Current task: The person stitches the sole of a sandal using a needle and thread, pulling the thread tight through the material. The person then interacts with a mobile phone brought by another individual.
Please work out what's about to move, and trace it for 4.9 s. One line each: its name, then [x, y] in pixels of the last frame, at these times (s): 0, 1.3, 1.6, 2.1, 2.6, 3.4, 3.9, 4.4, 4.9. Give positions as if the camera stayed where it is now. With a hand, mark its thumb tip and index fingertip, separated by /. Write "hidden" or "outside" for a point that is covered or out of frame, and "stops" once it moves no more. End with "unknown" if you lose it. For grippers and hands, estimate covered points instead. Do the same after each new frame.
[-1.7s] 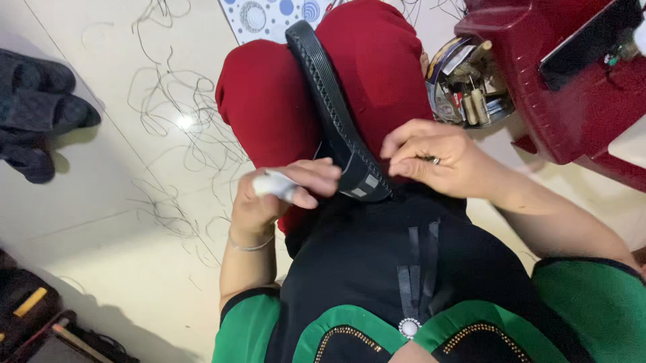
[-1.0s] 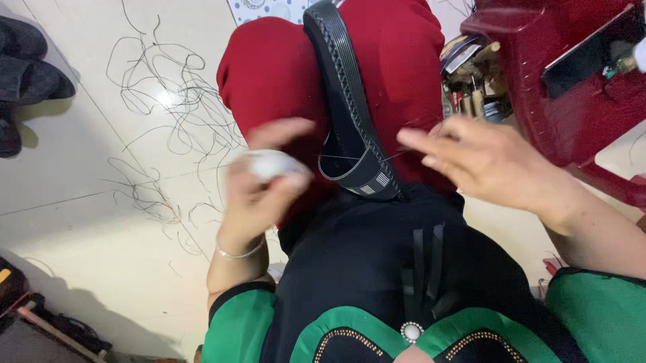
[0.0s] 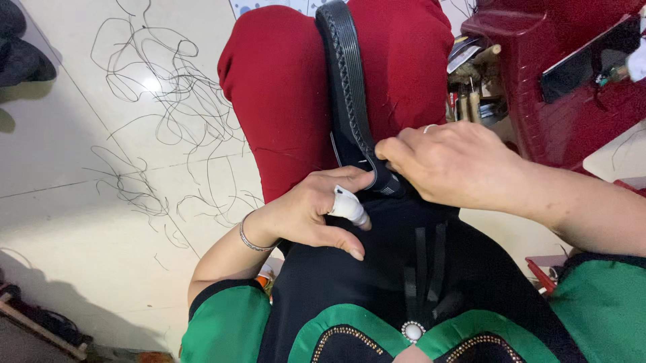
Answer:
black slide sandal with striped strap: [351, 101] [358, 101] [357, 101] [358, 100] [349, 103] [361, 105] [361, 105] [359, 106] [361, 119]
stitching awl needle: [382, 161] hidden [429, 155] [433, 148] [397, 155] [407, 142] [410, 139] [498, 133] [470, 139]
thin black sewing thread: hidden [404, 150] [359, 161] hidden hidden hidden hidden [418, 150] [409, 148]
left hand: [357, 256]/[366, 224] [354, 157]/[357, 127] [339, 161]/[340, 155] [355, 253]/[363, 226] [359, 232]/[360, 201] [330, 169]/[313, 167] [361, 155]/[365, 145] [357, 149]/[363, 122] [349, 157]/[349, 138]
right hand: [399, 160]/[392, 151] [484, 142]/[451, 126] [439, 161]/[412, 151] [448, 160]/[405, 147] [399, 160]/[399, 154] [404, 154]/[401, 136] [405, 150]/[402, 124] [487, 141]/[469, 108] [442, 138]/[438, 143]

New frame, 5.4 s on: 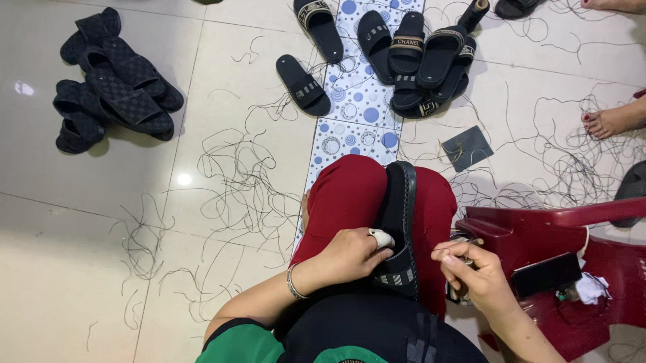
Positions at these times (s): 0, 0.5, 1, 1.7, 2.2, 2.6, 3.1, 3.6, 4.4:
black slide sandal with striped strap: [398, 228] [397, 227] [396, 229] [392, 225] [392, 225] [396, 216] [394, 221] [397, 218] [396, 211]
stitching awl needle: [464, 260] [430, 259] [486, 241] [452, 284] [507, 236] [440, 262] [418, 254] [480, 267] hidden
thin black sewing thread: [424, 254] hidden hidden [418, 254] [377, 238] [345, 226] [387, 236] [433, 256] [447, 237]
left hand: [390, 255]/[384, 246] [385, 249]/[384, 241] [374, 256]/[348, 254] [336, 167]/[339, 153] [278, 153]/[283, 156] [385, 280]/[371, 277] [375, 253]/[372, 251] [385, 243]/[396, 226] [298, 173]/[296, 166]
right hand: [446, 258]/[439, 260] [432, 264]/[421, 249] [475, 226]/[477, 228] [426, 276]/[421, 272] [487, 235]/[494, 211] [450, 273]/[419, 255] [419, 260]/[415, 248] [482, 277]/[474, 259] [562, 232]/[572, 239]

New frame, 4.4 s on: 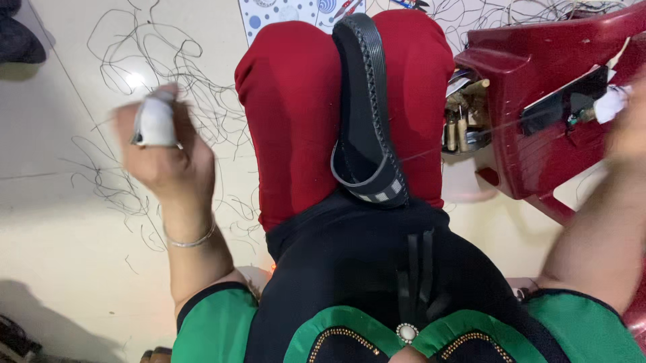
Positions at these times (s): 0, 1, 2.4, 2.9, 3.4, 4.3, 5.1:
black slide sandal with striped strap: [364, 111] [364, 111] [363, 114] [372, 123] [368, 122] stops
stitching awl needle: hidden [509, 108] [402, 156] [499, 154] [468, 162] hidden hidden
thin black sewing thread: [444, 147] [413, 152] hidden [427, 159] [423, 160] [414, 161] [398, 162]
left hand: [194, 103]/[181, 95] [215, 132]/[230, 148] [363, 220]/[364, 214] [359, 167]/[368, 139] [336, 169]/[342, 150] [225, 135]/[246, 157] [159, 88]/[169, 91]
right hand: [625, 81]/[638, 91] [477, 111]/[478, 96] [408, 166]/[395, 141] [492, 161]/[467, 122] [447, 175]/[437, 161] [536, 81]/[529, 83] [515, 117]/[505, 83]

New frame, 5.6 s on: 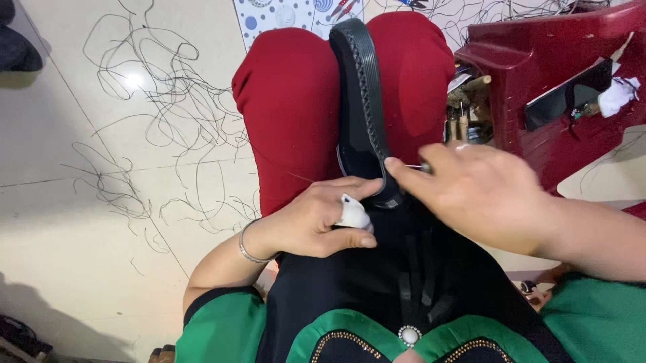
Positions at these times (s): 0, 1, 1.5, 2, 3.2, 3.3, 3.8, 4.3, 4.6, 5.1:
black slide sandal with striped strap: [361, 113] [368, 112] [368, 112] [368, 112] [369, 144] [371, 147] [369, 123] [361, 112] [370, 108] [374, 111]
stitching awl needle: [422, 166] [523, 167] [490, 151] [473, 143] [457, 158] [454, 160] [438, 151] [383, 164] [404, 153] [452, 143]
thin black sewing thread: [301, 177] [417, 168] [406, 152] hidden hidden hidden hidden hidden [355, 159] [384, 161]
left hand: [371, 241]/[369, 229] [313, 144]/[303, 124] [300, 144]/[300, 125] [349, 153]/[326, 157] [362, 194]/[372, 175] [365, 213]/[377, 203] [362, 231]/[356, 228] [375, 249]/[384, 233] [337, 183]/[346, 171] [355, 168]/[364, 140]
right hand: [432, 177]/[401, 163] [468, 186]/[480, 177] [441, 122]/[440, 116] [505, 127]/[502, 107] [454, 159]/[431, 136] [456, 170]/[428, 153] [450, 157]/[404, 153] [419, 175]/[403, 165] [406, 163]/[404, 145] [460, 161]/[417, 145]

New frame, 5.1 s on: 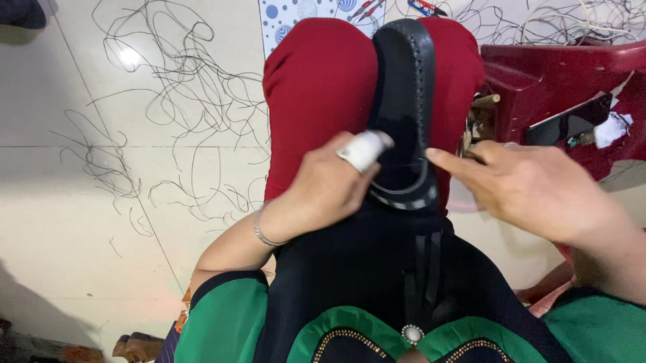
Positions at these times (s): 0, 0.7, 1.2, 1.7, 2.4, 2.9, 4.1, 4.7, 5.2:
black slide sandal with striped strap: [404, 115] [395, 106] [391, 113] [400, 124] [396, 118] [398, 116] [397, 130] [408, 105] [403, 112]
stitching awl needle: [466, 155] [461, 153] [449, 155] [452, 158] [457, 162] [428, 157] [479, 157] [467, 159] [443, 191]
thin black sewing thread: [402, 164] [403, 154] hidden hidden hidden [380, 158] hidden hidden hidden
left hand: [375, 167]/[388, 141] [379, 187]/[378, 151] [397, 204]/[382, 149] [396, 197]/[388, 163] [394, 250]/[402, 228] [367, 170]/[370, 158] [415, 194]/[386, 151] [407, 187]/[382, 190] [403, 180]/[384, 172]
right hand: [471, 173]/[434, 153] [470, 163]/[432, 150] [426, 196]/[415, 147] [502, 175]/[477, 150] [469, 174]/[427, 153] [427, 163]/[426, 143] [445, 155]/[450, 163] [440, 145]/[437, 152] [423, 187]/[417, 182]

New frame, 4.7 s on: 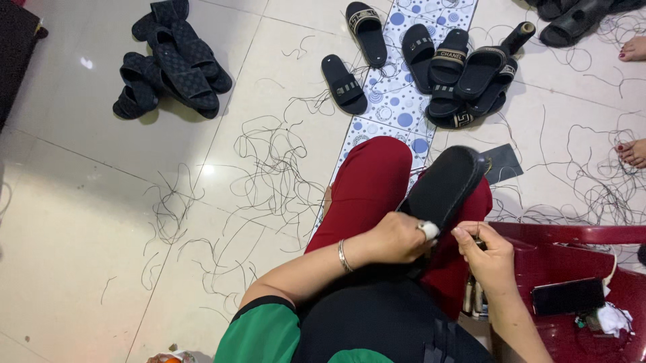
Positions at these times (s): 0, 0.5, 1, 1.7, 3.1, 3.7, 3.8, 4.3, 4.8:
black slide sandal with striped strap: [438, 202] [432, 213] [420, 211] [420, 211] [421, 203] [423, 210] stops
stitching awl needle: [478, 242] [459, 269] hidden hidden [426, 227] [436, 232] [437, 234] [485, 244] [468, 246]
thin black sewing thread: hidden hidden [468, 244] [445, 219] [386, 201] [417, 217] [422, 219] [448, 232] [437, 228]
left hand: [434, 241]/[414, 243] [430, 246]/[415, 240] [378, 242]/[352, 234] [367, 120]/[377, 128] [418, 250]/[414, 246] [420, 235]/[422, 232] [419, 223]/[420, 218] [417, 215]/[425, 191] [427, 214]/[429, 201]
right hand: [459, 227]/[456, 233] [444, 261]/[439, 260] [590, 246]/[585, 249] [469, 220]/[461, 240] [429, 233]/[432, 229] [435, 240]/[437, 224] [435, 240]/[438, 221] [480, 249]/[468, 231] [449, 235]/[448, 247]

